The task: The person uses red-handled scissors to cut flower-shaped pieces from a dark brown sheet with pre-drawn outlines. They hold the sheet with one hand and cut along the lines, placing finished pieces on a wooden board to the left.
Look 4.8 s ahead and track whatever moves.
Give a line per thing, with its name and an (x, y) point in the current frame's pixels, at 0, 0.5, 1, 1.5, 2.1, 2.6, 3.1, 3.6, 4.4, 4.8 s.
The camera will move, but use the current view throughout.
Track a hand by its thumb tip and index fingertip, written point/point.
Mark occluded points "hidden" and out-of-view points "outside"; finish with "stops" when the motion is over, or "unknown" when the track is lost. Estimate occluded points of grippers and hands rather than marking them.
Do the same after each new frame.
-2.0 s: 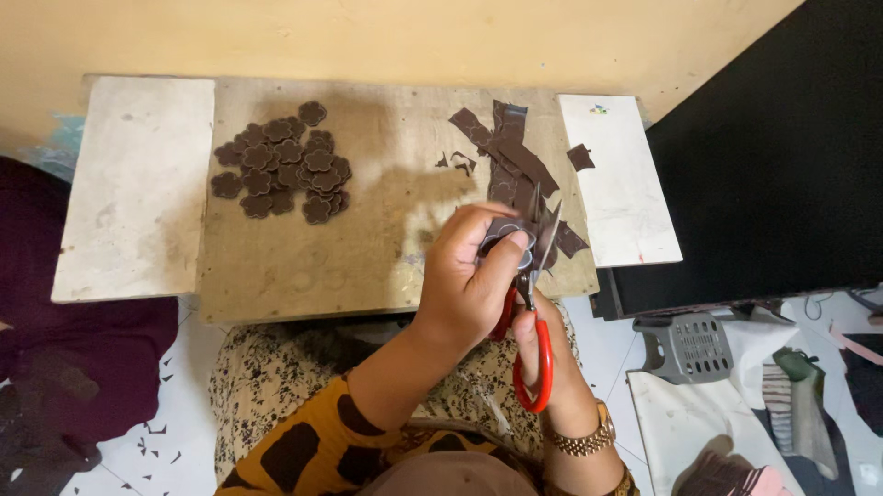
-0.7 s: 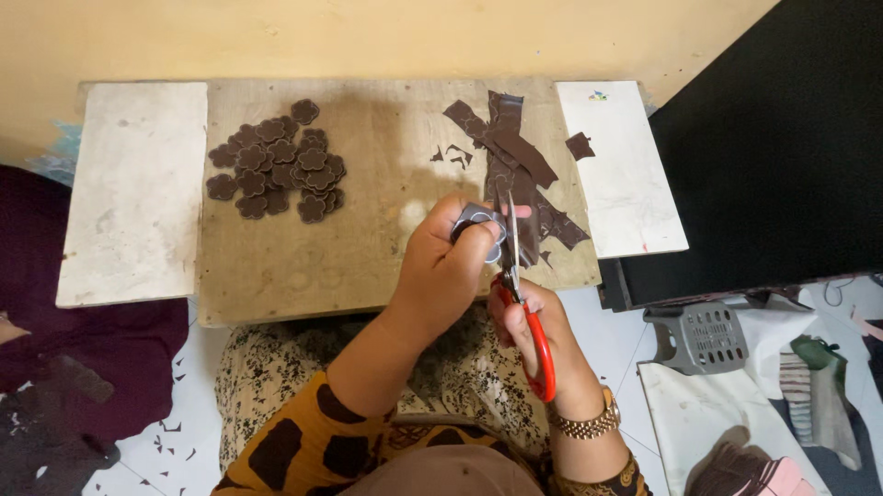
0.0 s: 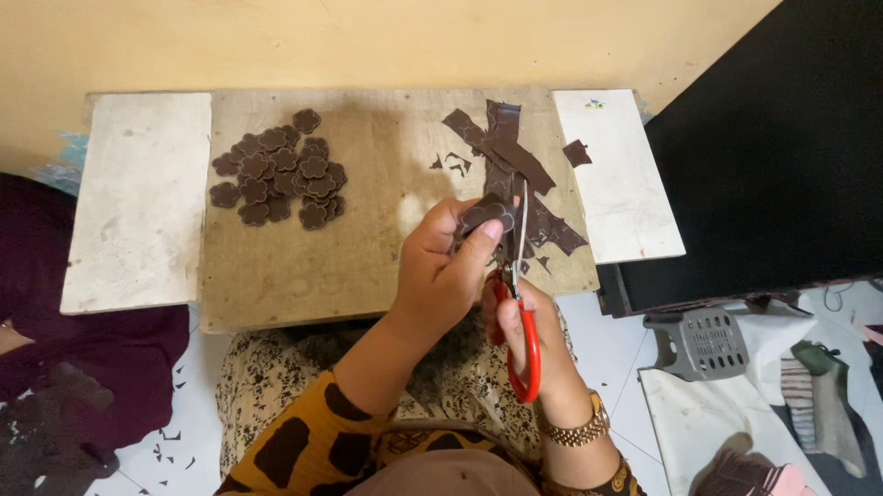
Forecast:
red-handled scissors: (515, 287) (510, 285) (509, 290) (507, 293) (504, 291) (500, 181) (478, 223) (477, 225) (488, 238) (486, 239)
brown flower-shaped piece: (487, 219) (478, 221) (477, 217) (477, 229) (470, 224) (470, 95) (449, 157) (450, 167) (462, 180) (457, 178)
left hand: (493, 231)/(503, 216) (480, 232)/(475, 241) (479, 230)/(481, 232) (485, 241)/(478, 244) (476, 233)/(473, 238) (471, 107)/(476, 114) (453, 160)/(458, 169) (458, 173)/(455, 175) (467, 183)/(459, 189) (462, 181)/(458, 183)
right hand: (511, 305)/(490, 315) (506, 302)/(496, 318) (504, 312)/(492, 328) (508, 322)/(496, 332) (497, 311)/(495, 326) (496, 191)/(482, 235) (477, 231)/(463, 265) (473, 245)/(458, 265) (481, 258)/(449, 250) (483, 258)/(464, 269)

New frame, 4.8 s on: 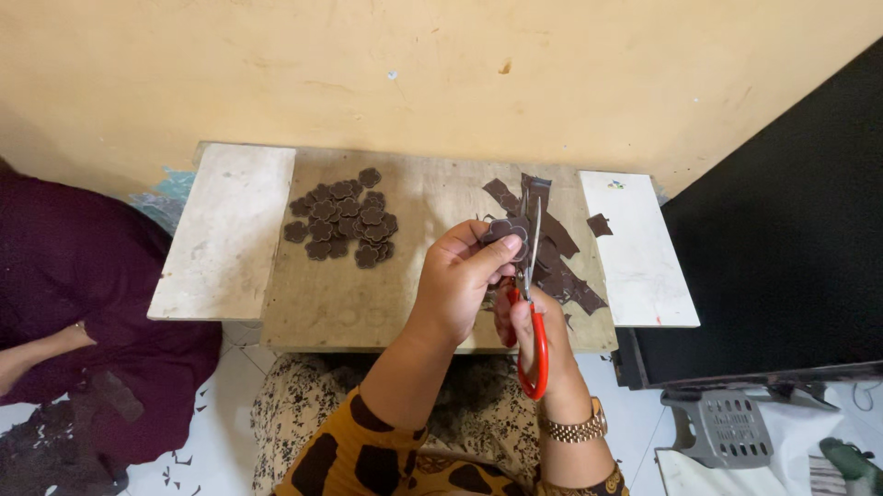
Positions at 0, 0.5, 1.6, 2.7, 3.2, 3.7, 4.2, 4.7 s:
left hand: (510, 241)/(506, 242) (507, 237)/(505, 242) (495, 240)/(496, 241) (502, 240)/(492, 228) (506, 252)/(498, 236) (515, 254)/(509, 252) (516, 252)/(509, 256) (495, 241)/(497, 238)
right hand: (524, 305)/(503, 316) (520, 309)/(512, 325) (513, 314)/(513, 333) (522, 311)/(521, 330) (526, 316)/(517, 330) (537, 314)/(508, 324) stops

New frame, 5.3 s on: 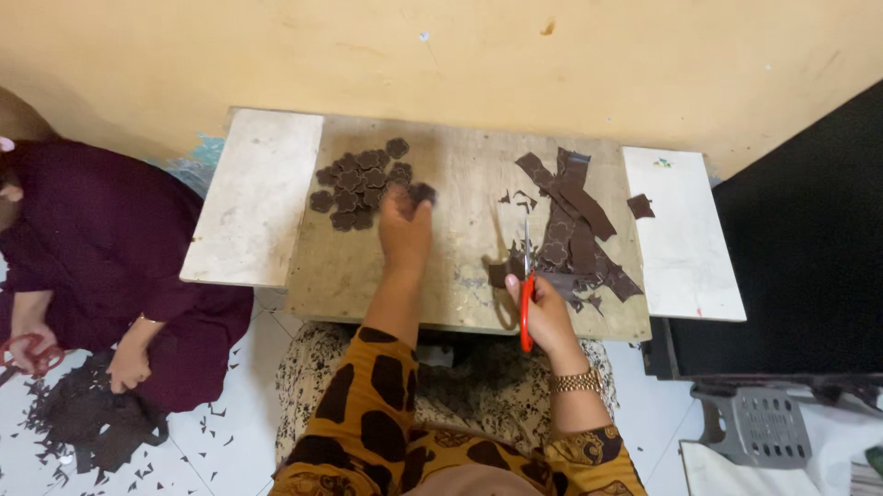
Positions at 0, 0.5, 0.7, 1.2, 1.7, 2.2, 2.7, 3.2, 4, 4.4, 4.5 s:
red-handled scissors: (527, 276) (588, 278) (584, 275) (639, 258) (635, 261) (648, 266) (563, 278) (574, 284) (567, 284) (559, 284) (558, 285)
brown sheet with flower outlines: (521, 276) (540, 276) (539, 276) (598, 239) (574, 258) (559, 263) (551, 243) (559, 253) (546, 256) (536, 257) (537, 257)
left hand: (430, 205)/(407, 186) (516, 284)/(500, 254) (509, 279)/(498, 266) (530, 252)/(531, 251) (564, 254)/(560, 223) (554, 251)/(560, 247) (539, 223)/(544, 224) (525, 232)/(549, 238) (537, 246)/(556, 240) (541, 236)/(543, 232) (542, 235)/(544, 231)
right hand: (512, 277)/(512, 288) (565, 271)/(558, 284) (560, 271)/(553, 286) (607, 252)/(598, 259) (566, 267)/(592, 270) (576, 265)/(595, 273) (549, 294)/(538, 297) (563, 292)/(543, 300) (550, 296)/(535, 297) (546, 300)/(527, 294) (549, 300)/(528, 296)

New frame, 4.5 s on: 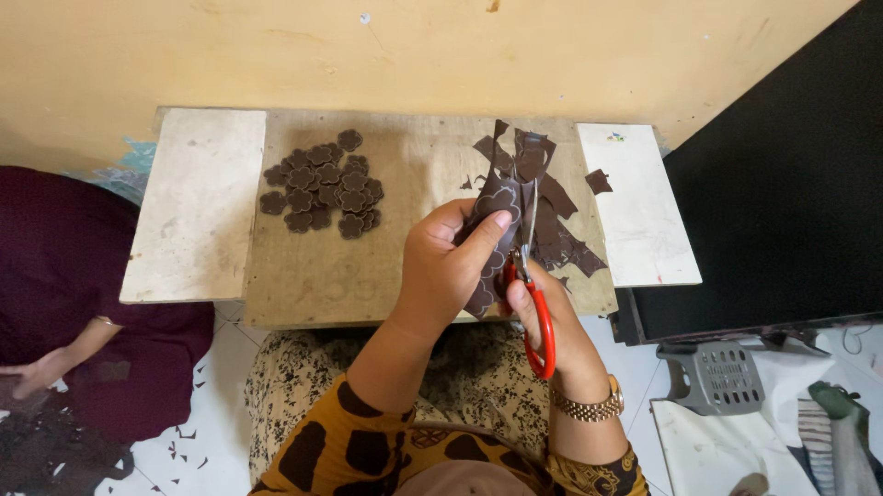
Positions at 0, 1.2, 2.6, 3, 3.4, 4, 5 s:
red-handled scissors: (523, 267) (518, 274) (521, 282) (520, 280) (519, 280) (521, 283) (512, 286)
brown sheet with flower outlines: (493, 241) (491, 240) (477, 247) (476, 254) (475, 256) (473, 255) (459, 266)
left hand: (502, 219)/(505, 215) (494, 213)/(496, 219) (486, 216)/(489, 224) (491, 231)/(491, 236) (489, 232)/(494, 235) (488, 234)/(492, 236) (475, 246)/(466, 259)
right hand: (515, 284)/(495, 281) (511, 289)/(485, 292) (505, 291)/(509, 310) (514, 298)/(504, 308) (513, 300)/(499, 305) (514, 299)/(516, 316) (503, 307)/(512, 321)

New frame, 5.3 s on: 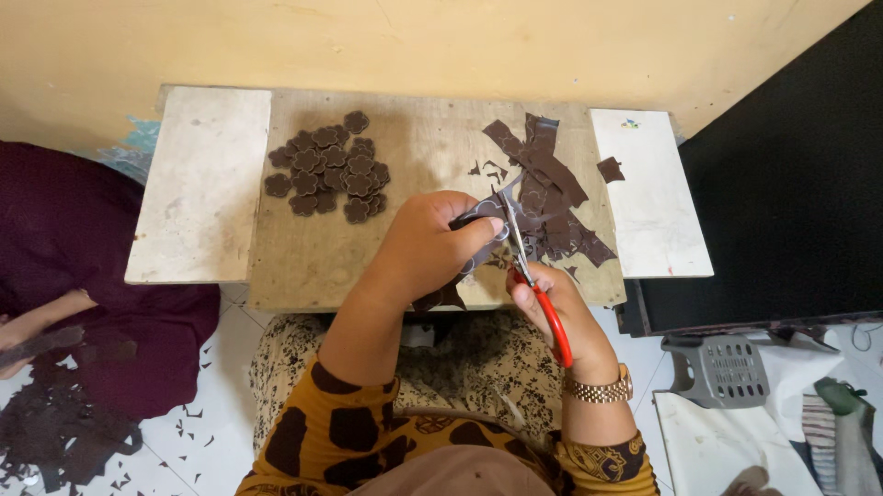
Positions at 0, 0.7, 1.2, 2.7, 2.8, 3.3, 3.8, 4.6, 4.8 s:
red-handled scissors: (524, 270) (540, 263) (549, 257) (538, 265) (538, 265) (539, 265) (536, 267) (532, 259) (534, 254)
brown sheet with flower outlines: (473, 249) (503, 253) (523, 259) (512, 258) (513, 258) (514, 254) (509, 252) (485, 219) (514, 197)
left hand: (491, 226)/(490, 237) (521, 223)/(529, 231) (531, 218)/(544, 226) (518, 205)/(526, 213) (518, 205)/(525, 214) (518, 203)/(525, 208) (513, 200)/(519, 211) (499, 204)/(477, 211) (518, 218)/(504, 245)
right hand: (515, 288)/(522, 304) (540, 281)/(522, 299) (530, 264)/(509, 268) (531, 275)/(519, 291) (531, 275)/(522, 293) (535, 276)/(521, 292) (526, 274)/(519, 295) (514, 271)/(521, 293) (513, 263)/(516, 281)

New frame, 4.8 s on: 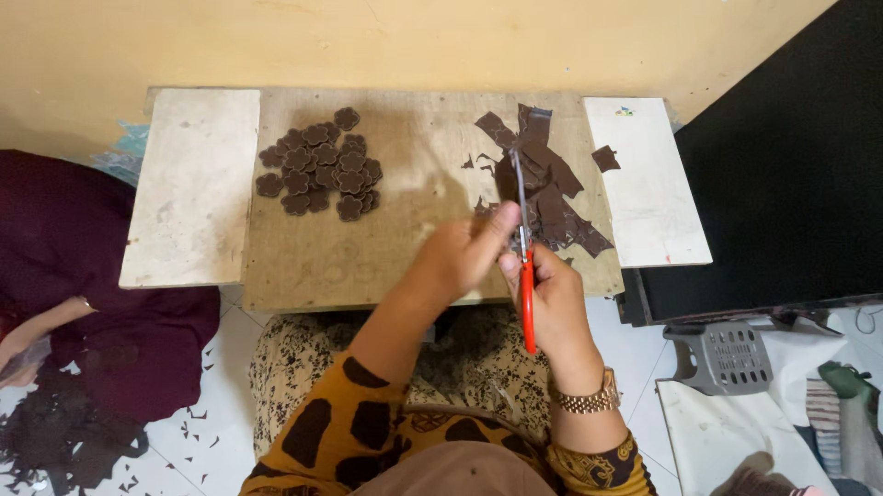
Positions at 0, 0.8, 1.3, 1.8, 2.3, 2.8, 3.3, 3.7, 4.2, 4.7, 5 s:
red-handled scissors: (526, 249) (512, 256) (517, 255) (519, 256) (518, 259) (525, 268) (521, 269) (522, 270) (522, 270) (532, 268) (536, 266)
brown sheet with flower outlines: (505, 193) (434, 195) (441, 197) (436, 189) (427, 172) (434, 168) (436, 163) (442, 168) (445, 168) (456, 177) (454, 185)
left hand: (508, 214)/(497, 241) (485, 184)/(481, 180) (495, 189)/(493, 182) (494, 188)/(493, 181) (487, 189)/(492, 188) (489, 204)/(490, 206) (486, 210)/(484, 211) (488, 220)/(485, 219) (484, 210)/(486, 209) (507, 217)/(509, 217) (507, 214)/(507, 220)
right hand: (505, 259)/(509, 277) (509, 261)/(487, 288) (511, 260)/(497, 289) (512, 265)/(503, 292) (509, 271)/(504, 298) (517, 280)/(513, 301) (511, 285)/(517, 304) (517, 287)/(517, 307) (523, 291)/(517, 311) (538, 285)/(509, 303) (537, 278)/(516, 301)

